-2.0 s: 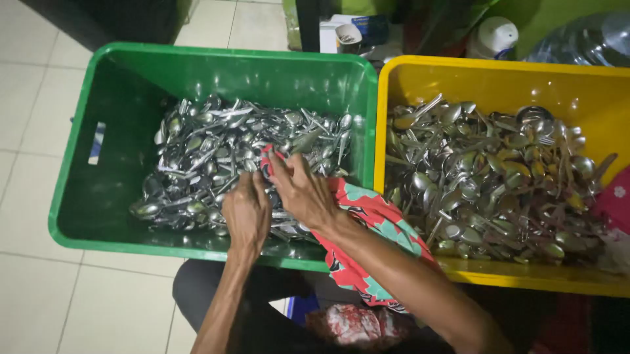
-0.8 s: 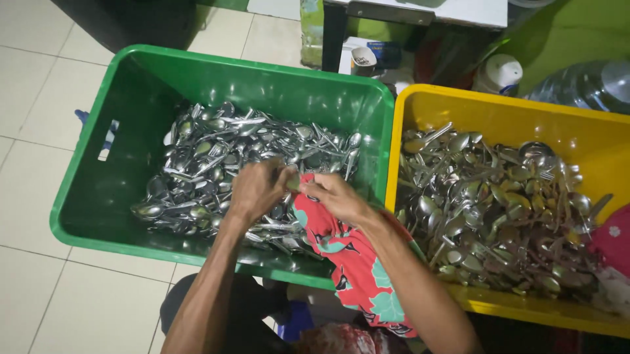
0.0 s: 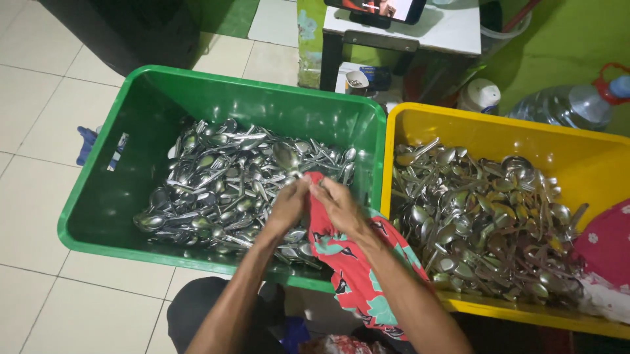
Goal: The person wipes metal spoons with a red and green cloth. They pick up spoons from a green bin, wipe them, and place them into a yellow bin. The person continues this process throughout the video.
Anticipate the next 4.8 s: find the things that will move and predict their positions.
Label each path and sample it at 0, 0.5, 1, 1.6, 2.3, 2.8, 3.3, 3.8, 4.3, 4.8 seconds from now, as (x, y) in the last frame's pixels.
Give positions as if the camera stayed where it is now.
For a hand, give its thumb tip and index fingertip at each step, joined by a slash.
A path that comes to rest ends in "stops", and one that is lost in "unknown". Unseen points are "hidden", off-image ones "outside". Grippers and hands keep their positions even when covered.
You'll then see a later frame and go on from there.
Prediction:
metal spoon: (291, 165) (248, 164) (310, 193) (307, 185) (313, 188) (311, 180) (308, 174) (302, 191) hidden hidden
left hand: (309, 179)/(317, 194) (251, 157)/(272, 156) (310, 196)/(318, 210) (296, 197)/(309, 205) (310, 201)/(315, 200) (308, 197)/(312, 201) (308, 195)/(320, 199) (306, 177)/(310, 183) (227, 135)/(237, 133) (306, 203)/(302, 210)
right hand: (314, 189)/(322, 202) (315, 195)/(310, 198) (314, 178)/(319, 179) (322, 174)/(324, 173) (322, 176)/(311, 170) (339, 168)/(335, 162) (334, 174)/(327, 179) (306, 205)/(306, 196) (289, 239)/(291, 217) (315, 195)/(313, 191)

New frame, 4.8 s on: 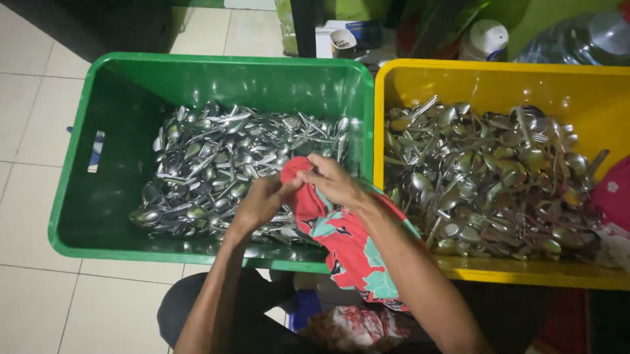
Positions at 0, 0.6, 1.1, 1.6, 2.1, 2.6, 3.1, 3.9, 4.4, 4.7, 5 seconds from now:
red and green floral cloth: (349, 238) (340, 227) (351, 202) (346, 199) (352, 225) (359, 240) (343, 234) (350, 235) (355, 237) (353, 239) (354, 233)
metal spoon: hidden hidden hidden hidden (233, 133) (259, 152) (274, 170) (290, 119) (273, 135) (232, 134) (288, 147)
left hand: (296, 185)/(294, 192) (283, 150)/(290, 157) (271, 143)/(265, 142) (280, 149)/(278, 149) (249, 143)/(236, 135) (233, 147)/(240, 153) (266, 164)/(270, 179) (311, 179)/(304, 191) (296, 141)/(305, 144) (243, 140)/(264, 137) (277, 158)/(294, 162)
right hand: (306, 175)/(304, 171) (312, 185)/(308, 179) (345, 128)/(339, 123) (338, 109)/(336, 108) (330, 138)/(323, 137) (306, 160)/(305, 153) (292, 177)/(293, 179) (314, 152)/(314, 162) (307, 162)/(308, 173) (301, 171)/(297, 177) (321, 139)/(314, 123)

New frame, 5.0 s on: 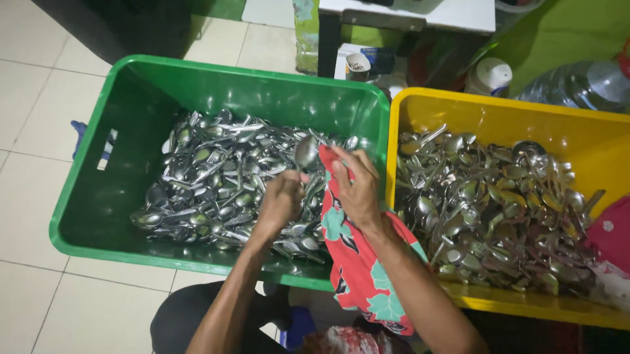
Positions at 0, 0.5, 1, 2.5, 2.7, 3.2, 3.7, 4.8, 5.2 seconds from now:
metal spoon: (303, 165) (312, 183) (308, 171) (315, 183) (317, 179) (313, 179) (308, 169) (305, 160) (321, 148)
left hand: (292, 176)/(308, 181) (312, 187)/(322, 201) (303, 187)/(311, 192) (312, 188)/(315, 189) (302, 186)/(309, 182) (310, 195)/(318, 197) (306, 189)/(315, 194) (295, 178)/(311, 196) (337, 209)/(316, 199)
right hand: (338, 161)/(331, 145) (318, 170)/(320, 176) (343, 155)/(343, 150) (331, 167)/(326, 164) (349, 159)/(343, 161) (329, 165)/(328, 166) (315, 180)/(311, 175) (313, 180)/(314, 174) (330, 169)/(332, 164)

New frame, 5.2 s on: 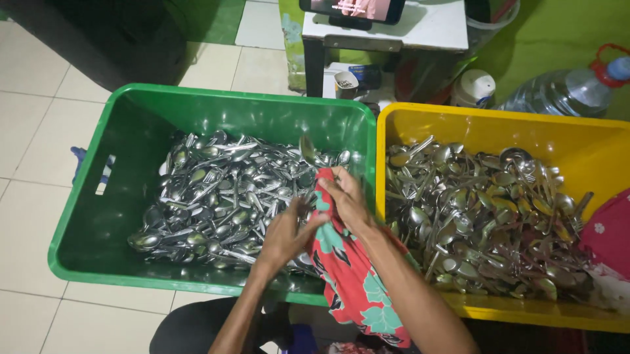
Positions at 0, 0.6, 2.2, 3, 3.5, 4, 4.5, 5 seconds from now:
red and green floral cloth: (354, 270) (351, 274) (359, 285) (366, 279) (360, 243) (351, 253) (349, 255) (360, 263)
metal spoon: (311, 159) (246, 177) hidden hidden hidden hidden hidden hidden
left hand: (328, 217)/(309, 210) (245, 181)/(268, 181) (431, 209)/(427, 178) (320, 211)/(324, 209) (249, 169)/(252, 160) (213, 160)/(211, 160) (227, 151)/(229, 148) (274, 179)/(270, 188)
right hand: (320, 180)/(322, 175) (316, 189)/(306, 185) (331, 188)/(326, 187) (348, 186)/(312, 188) (341, 164)/(338, 158) (310, 173)/(314, 170) (308, 178)/(311, 182) (306, 178)/(301, 166)

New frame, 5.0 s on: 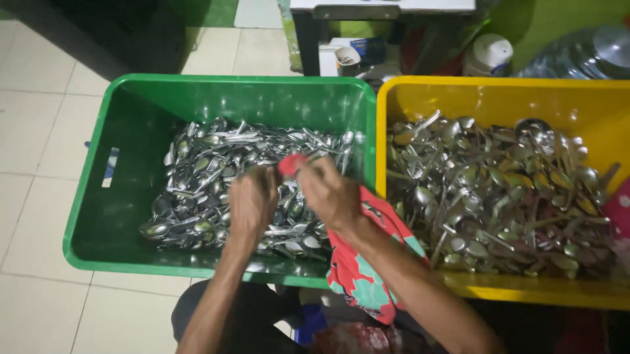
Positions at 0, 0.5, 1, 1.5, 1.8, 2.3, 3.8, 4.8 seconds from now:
red and green floral cloth: (364, 258) (368, 261) (356, 248) (360, 259) (358, 252) stops
metal spoon: (300, 163) (281, 180) (297, 193) (286, 195) (300, 153) (296, 157) (288, 175) (318, 182)
left hand: (273, 174)/(270, 183) (267, 187)/(268, 197) (271, 189)/(272, 201) (271, 187)/(276, 194) (291, 182)/(289, 188) (312, 176)/(314, 178) (281, 185)/(290, 186) (311, 206)/(317, 195)
right hand: (305, 171)/(298, 159) (310, 176)/(311, 176) (326, 176)/(317, 178) (301, 206)/(297, 202) (313, 176)/(313, 171) (315, 172)/(316, 169) (341, 153)/(347, 146) (321, 156)/(324, 161)

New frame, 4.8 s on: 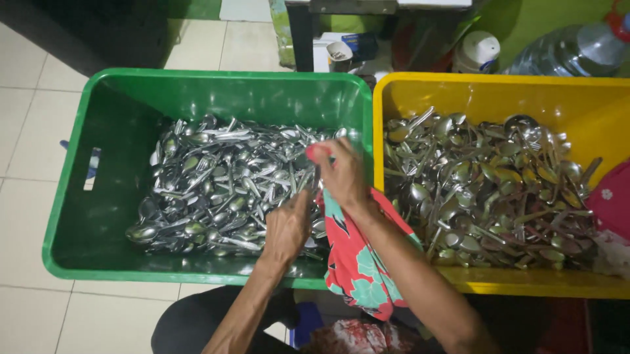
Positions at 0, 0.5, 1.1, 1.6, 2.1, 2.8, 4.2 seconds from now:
red and green floral cloth: (358, 251) (359, 258) (366, 267) (356, 265) (359, 266) (354, 267) (349, 265)
metal spoon: (313, 179) (302, 189) (275, 189) (277, 181) hidden hidden hidden
left hand: (306, 203)/(312, 192) (291, 172)/(287, 159) (260, 165)/(275, 156) (265, 159)/(276, 165) (357, 119)/(347, 97) (288, 147)/(294, 141) (258, 205)/(270, 208)
right hand: (317, 153)/(319, 158) (305, 174)/(307, 177) (284, 210)/(285, 216) (285, 205)/(281, 202) (296, 229)/(300, 231) (294, 203)/(300, 202) (287, 199)/(287, 205)

